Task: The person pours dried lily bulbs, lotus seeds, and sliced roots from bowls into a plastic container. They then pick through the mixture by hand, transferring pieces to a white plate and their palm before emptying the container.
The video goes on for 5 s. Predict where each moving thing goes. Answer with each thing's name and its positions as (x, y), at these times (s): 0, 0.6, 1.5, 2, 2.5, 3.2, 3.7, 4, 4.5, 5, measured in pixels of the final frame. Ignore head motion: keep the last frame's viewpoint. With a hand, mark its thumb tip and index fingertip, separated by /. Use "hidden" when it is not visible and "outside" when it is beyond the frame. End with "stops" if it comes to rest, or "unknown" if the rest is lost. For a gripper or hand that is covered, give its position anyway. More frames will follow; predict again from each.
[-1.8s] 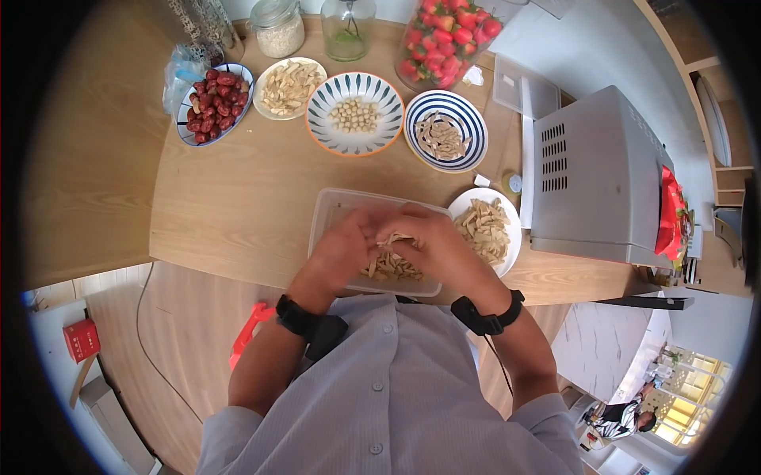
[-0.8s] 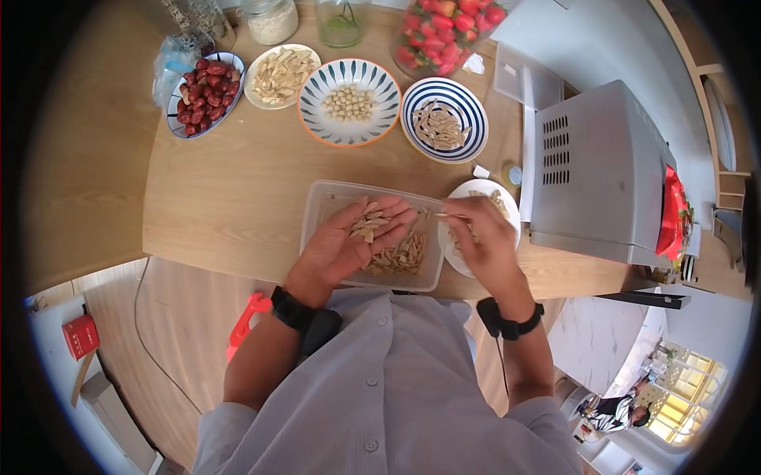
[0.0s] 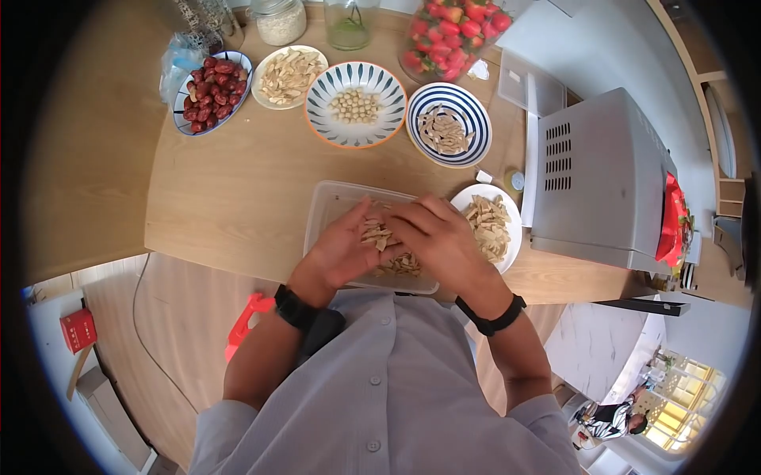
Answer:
left hand: (364, 197)/(399, 208) (367, 199)/(400, 214) (379, 205)/(404, 214) (362, 183)/(416, 208) (345, 185)/(394, 200) (349, 185)/(403, 202) (348, 184)/(403, 199) (345, 182)/(403, 199) (347, 182)/(403, 206) (356, 189)/(405, 205)
right hand: (404, 243)/(390, 220) (407, 248)/(393, 226) (418, 236)/(404, 217) (457, 144)/(453, 132) (381, 240)/(369, 218) (391, 236)/(380, 219) (397, 223)/(382, 209) (397, 234)/(382, 214) (398, 235)/(386, 215) (391, 244)/(374, 226)

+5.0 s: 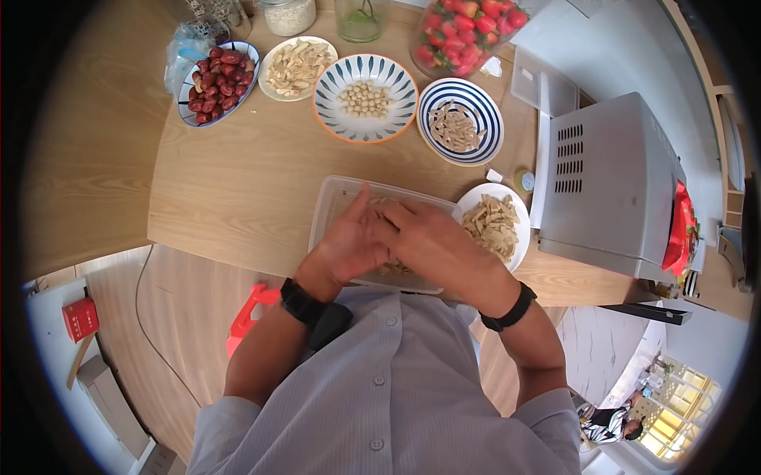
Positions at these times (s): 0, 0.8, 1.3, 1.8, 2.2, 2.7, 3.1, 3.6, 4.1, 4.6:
left hand: (364, 185)/(414, 203) (380, 193)/(416, 207) (397, 203)/(429, 209) (400, 216)/(424, 205) (396, 203)/(420, 205) (386, 207)/(407, 205) (391, 208)/(415, 208) (390, 213)/(411, 210) (389, 210)/(409, 208) (381, 183)/(424, 205)
right hand: (398, 243)/(382, 224) (410, 226)/(404, 214) (462, 114)/(462, 110) (461, 135)/(456, 121) (427, 233)/(421, 216) (419, 241)/(414, 226) (421, 241)/(413, 218) (422, 241)/(414, 219) (418, 238)/(413, 230) (484, 131)/(478, 120)

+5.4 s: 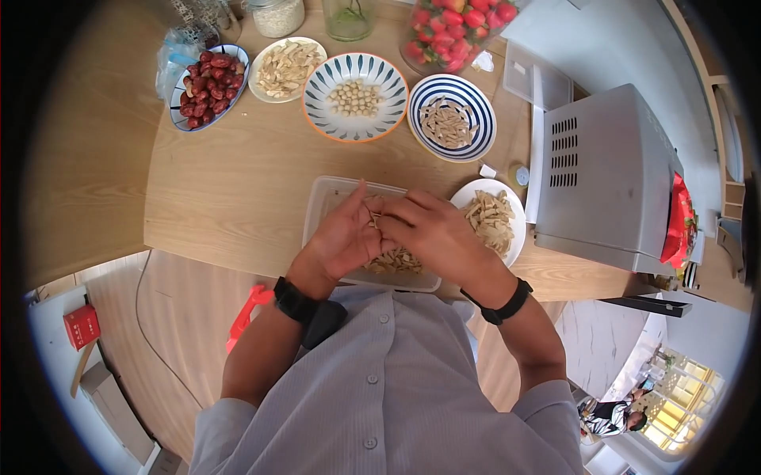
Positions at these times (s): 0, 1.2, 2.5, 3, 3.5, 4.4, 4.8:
left hand: (359, 182)/(403, 196) (366, 189)/(403, 201) (366, 171)/(426, 201) (352, 177)/(410, 198) (320, 172)/(386, 184) (300, 177)/(357, 176) (309, 177)/(364, 177)
right hand: (399, 239)/(388, 226) (399, 237)/(383, 211) (499, 229)/(496, 218) (392, 237)/(384, 216) (459, 132)/(453, 121) (374, 259)/(357, 246) (384, 256)/(370, 249)

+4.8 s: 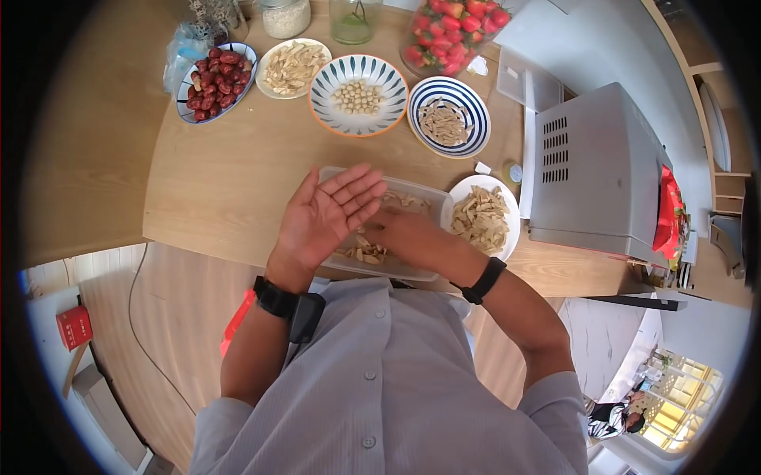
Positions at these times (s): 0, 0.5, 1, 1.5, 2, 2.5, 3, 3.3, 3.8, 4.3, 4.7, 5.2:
handful of dried root slices: hidden (398, 225) (366, 218) (374, 215) (378, 215) (376, 215) (374, 217) (373, 214) (379, 214) (390, 219) (381, 221) (390, 213)
left hand: (316, 165)/(368, 166) (337, 182)/(374, 184) (364, 190)/(387, 194) (366, 187)/(392, 188) (368, 188)/(397, 194) (371, 188)/(399, 195) (366, 188)/(393, 194) (366, 188)/(393, 192) (368, 185)/(401, 198) (371, 182)/(406, 194) (363, 180)/(402, 192) (373, 179)/(411, 195)
right hand: (384, 246)/(370, 240) (402, 239)/(386, 224) (386, 222)/(373, 205) (393, 203)/(385, 184) (402, 202)/(396, 189) (405, 200)/(399, 192) (398, 215)/(380, 200) (392, 209)/(383, 197) (475, 216)/(476, 202) (433, 213)/(424, 193) (399, 215)/(389, 197) (490, 226)/(488, 211)

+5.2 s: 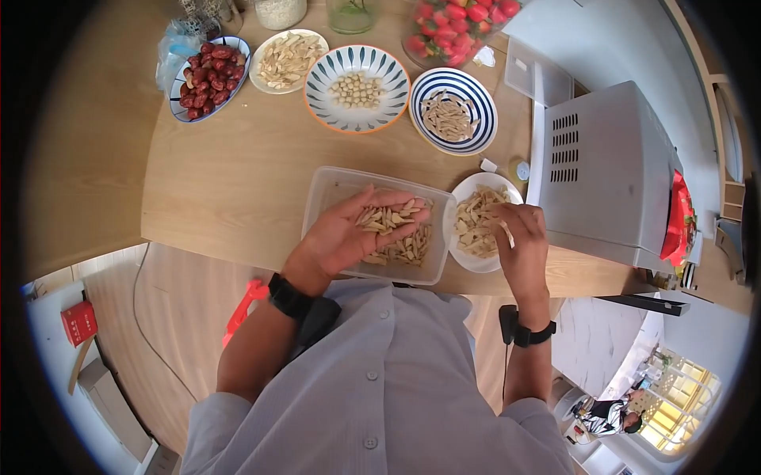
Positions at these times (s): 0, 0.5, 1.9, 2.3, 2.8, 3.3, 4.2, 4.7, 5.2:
handful of dried root slices: (389, 217) (377, 221) (371, 221) (386, 218) (387, 220) (386, 220) (392, 216) (420, 157) (452, 106)
left hand: (371, 181)/(411, 198) (362, 183)/(401, 195) (364, 185)/(395, 197) (373, 186)/(409, 199) (378, 187)/(415, 200) (374, 186)/(409, 201) (369, 173)/(422, 190) (421, 124)/(452, 138) (444, 72)/(467, 85)
right hand: (494, 229)/(493, 215) (406, 231)/(399, 219) (391, 229)/(388, 220) (467, 214)/(469, 206) (424, 242)/(418, 231) (471, 236)/(471, 224) (434, 221)/(428, 200) (475, 219)/(472, 206) (449, 241)/(444, 225)

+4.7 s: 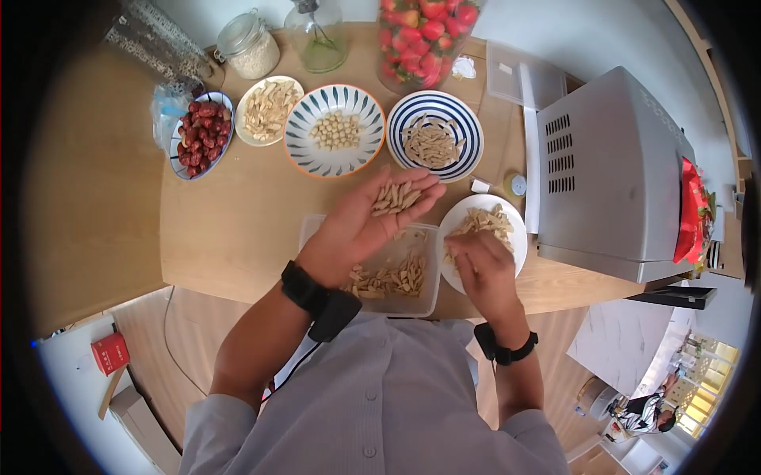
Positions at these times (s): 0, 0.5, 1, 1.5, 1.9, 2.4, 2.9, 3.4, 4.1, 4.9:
handful of dried root slices: (395, 197) (429, 133) (448, 145) hidden hidden hidden hidden hidden hidden hidden
handful of dried root slices: hidden hidden hidden hidden hidden hidden (376, 279) (366, 267) stops
left hand: (388, 165)/(423, 173) (414, 99)/(443, 107) (428, 93)/(456, 100) (288, 201)/(340, 190) (286, 226)/(338, 216) (303, 226)/(348, 219) (338, 241)/(371, 237) (352, 238)/(382, 238) (340, 233)/(384, 241) (336, 227)/(379, 241)
right hand: (457, 252)/(451, 241) (435, 275)/(427, 261) (409, 292)/(395, 273) (399, 272)/(388, 253) (398, 279)/(390, 262) (392, 284)/(379, 267) (379, 285)/(371, 271) (381, 280)/(356, 258) (370, 283)/(360, 263) (375, 275)/(361, 262)

